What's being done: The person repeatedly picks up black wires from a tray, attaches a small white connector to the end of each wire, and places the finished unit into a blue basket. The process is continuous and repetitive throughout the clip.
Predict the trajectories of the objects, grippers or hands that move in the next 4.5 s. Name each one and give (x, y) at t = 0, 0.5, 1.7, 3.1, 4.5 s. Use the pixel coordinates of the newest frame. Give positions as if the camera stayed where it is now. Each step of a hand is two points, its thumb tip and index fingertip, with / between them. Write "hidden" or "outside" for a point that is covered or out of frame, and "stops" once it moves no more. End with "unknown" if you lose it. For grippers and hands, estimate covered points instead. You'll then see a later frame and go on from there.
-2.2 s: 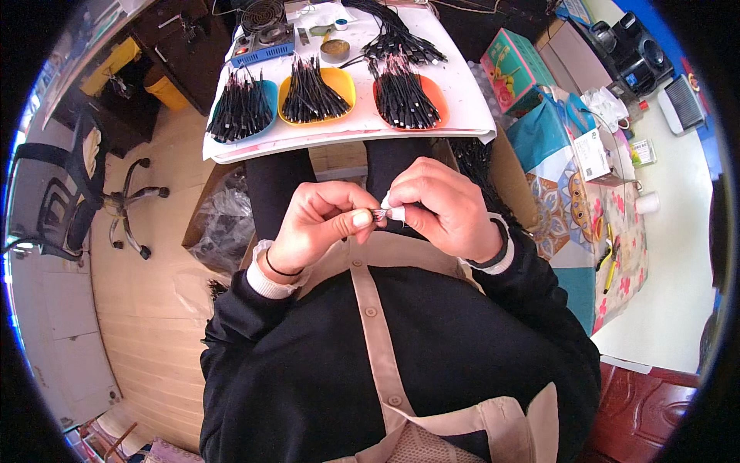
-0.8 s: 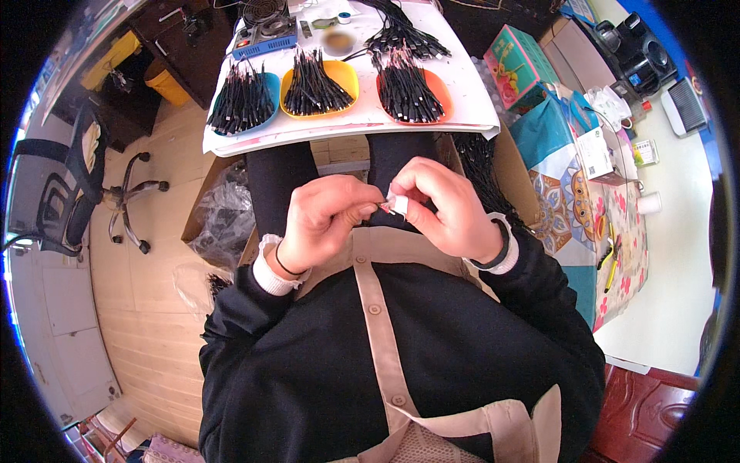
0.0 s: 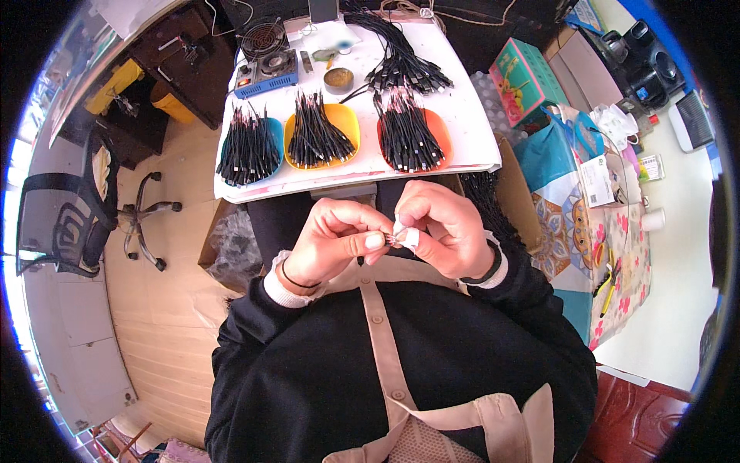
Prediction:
black multi-head cable bundle: (388, 240) (364, 181) (332, 82) (263, 71) (508, 129)
left hand: (379, 241)/(392, 233) (357, 188)/(367, 180) (321, 89)/(324, 88) (259, 72)/(259, 71) (389, 80)/(396, 66)
right hand: (399, 236)/(401, 229) (370, 184)/(375, 174) (388, 171)/(381, 162) (377, 180)/(371, 174) (493, 154)/(486, 144)

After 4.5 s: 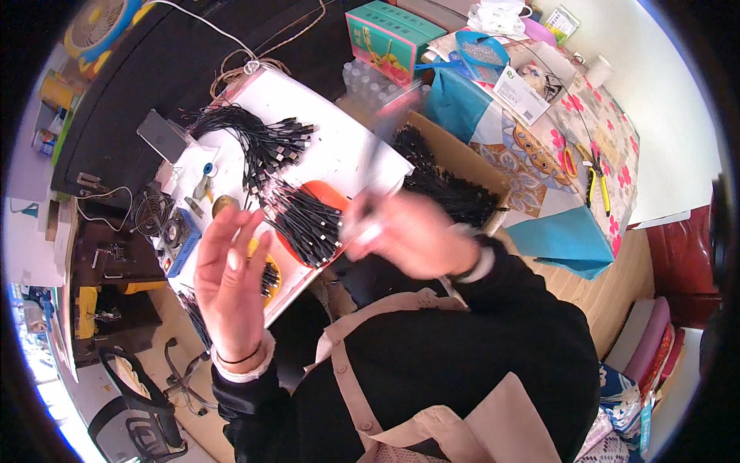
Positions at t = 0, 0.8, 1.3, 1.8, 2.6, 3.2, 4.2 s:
black multi-head cable bundle: (368, 185) (431, 148) hidden hidden hidden hidden hidden
black multi-head cable bundle: hidden hidden hidden (199, 311) (252, 317) (248, 311) (256, 327)
left hand: (230, 255)/(230, 217) (211, 313)/(209, 315) (212, 300)/(208, 307) (193, 305)/(194, 309) (224, 309)/(228, 294) (243, 307)/(250, 301) (255, 330)/(266, 325)
right hand: (368, 233)/(358, 220) (426, 140)/(422, 137) (250, 261)/(256, 253) (228, 261)/(228, 254) (256, 311)/(255, 304) (251, 294)/(246, 285) (248, 304)/(251, 309)

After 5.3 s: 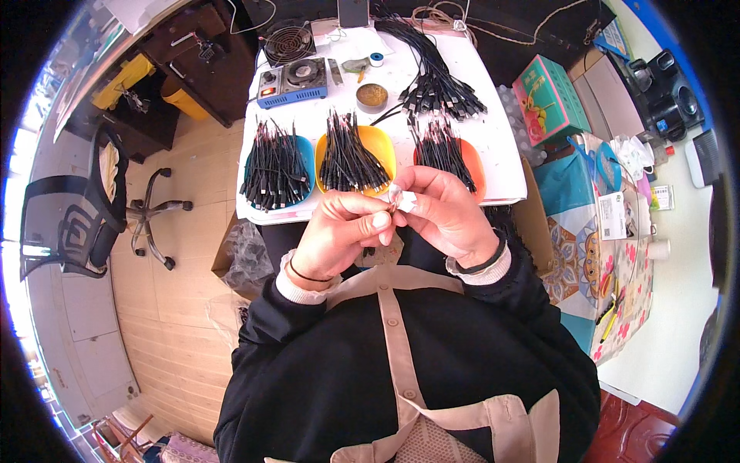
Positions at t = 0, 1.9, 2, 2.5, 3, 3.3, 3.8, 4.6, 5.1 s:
black multi-head cable bundle: (390, 208) (407, 185) (408, 190) (410, 180) (415, 196) (419, 205) (400, 193) (399, 133) (429, 296)
left hand: (383, 216)/(398, 214) (408, 167)/(417, 154) (408, 170)/(419, 157) (407, 180)/(418, 170) (411, 187)/(425, 191) (415, 199)/(426, 209) (399, 190)/(408, 200) (387, 82)/(407, 88) (415, 290)/(419, 299)
right hand: (406, 199)/(396, 192) (428, 173)/(445, 161) (420, 184)/(439, 165) (422, 180)/(430, 168) (436, 175)/(431, 174) (437, 190)/(428, 183) (452, 82)/(454, 80) (426, 262)/(431, 253) (467, 242)/(449, 226)

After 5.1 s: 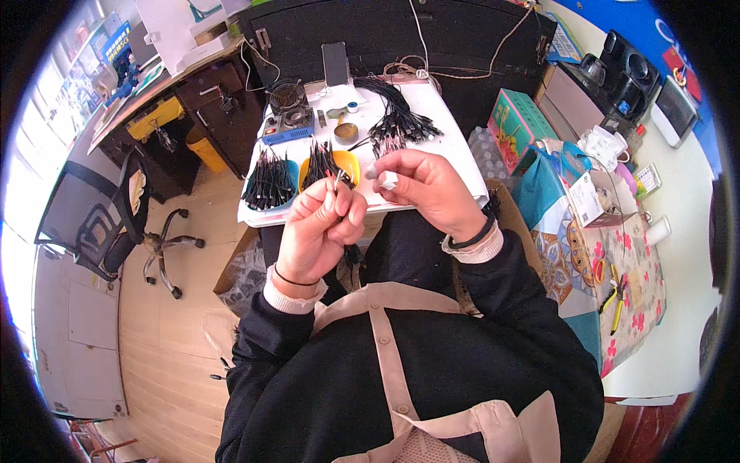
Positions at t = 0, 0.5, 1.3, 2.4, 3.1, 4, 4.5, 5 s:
black multi-head cable bundle: (345, 203) (349, 212) (348, 214) (357, 226) (364, 228) (364, 230) (366, 234) (356, 241)
left hand: (330, 192)/(339, 207) (345, 216)/(360, 224) (338, 222)/(350, 230) (355, 232)/(366, 236) (361, 234)/(372, 232) (361, 232)/(372, 237) (363, 240)/(370, 244) (352, 244)/(358, 253)
right hand: (386, 181)/(374, 177) (372, 195)/(369, 186) (368, 203)/(362, 203) (368, 212)/(359, 209) (365, 214)/(363, 197) (361, 216)/(357, 198) (366, 223)/(377, 227) (383, 233)/(376, 216)

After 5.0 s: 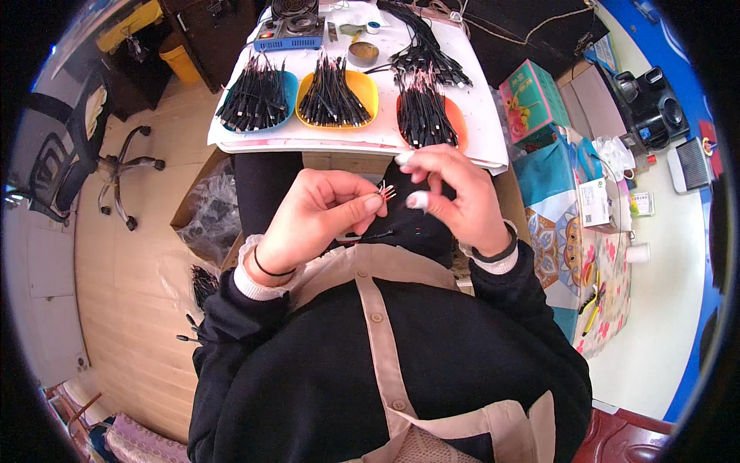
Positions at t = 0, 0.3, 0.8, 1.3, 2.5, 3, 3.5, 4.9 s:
black multi-head cable bundle: (383, 197) (388, 205) (386, 189) (388, 200) (386, 221) (368, 231) (377, 234) (385, 257)
left hand: (377, 201)/(382, 213) (385, 211)/(387, 221) (378, 201)/(380, 194) (384, 208)/(387, 214) (382, 221)/(389, 224) (365, 212)/(376, 208) (379, 218)/(387, 217) (385, 235)/(401, 236)
right hand: (417, 193)/(414, 168) (409, 208)/(405, 195) (403, 193)/(400, 180) (413, 211)/(412, 194) (406, 221)/(402, 208) (424, 205)/(421, 173) (405, 227)/(406, 210) (403, 240)/(412, 228)

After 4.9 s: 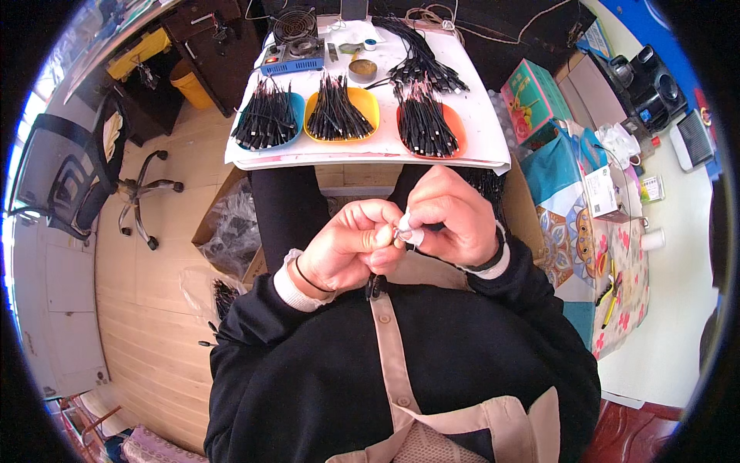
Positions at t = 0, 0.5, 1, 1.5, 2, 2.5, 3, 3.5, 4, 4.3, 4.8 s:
black multi-head cable bundle: (387, 249) (393, 219) (359, 79) (357, 62) (360, 72) (314, 50) (290, 51) (291, 52) (343, 79) (479, 124) (527, 194)
left hand: (385, 228)/(401, 229) (385, 223)/(394, 218) (351, 81)/(354, 82) (354, 69)/(352, 67) (351, 72)/(351, 71) (311, 49)/(312, 47) (288, 50)/(288, 48) (288, 52)/(289, 49) (349, 50)/(354, 48) (460, 70)/(462, 58) (275, 140)/(278, 136)
right hand: (403, 233)/(409, 220) (400, 218)/(407, 209) (383, 185)/(374, 188) (371, 210)/(366, 213) (371, 207)/(366, 209) (370, 206)/(367, 208) (367, 214)/(366, 215) (369, 212)/(367, 213) (361, 184)/(358, 153) (470, 152)/(466, 136) (525, 185)/(519, 192)

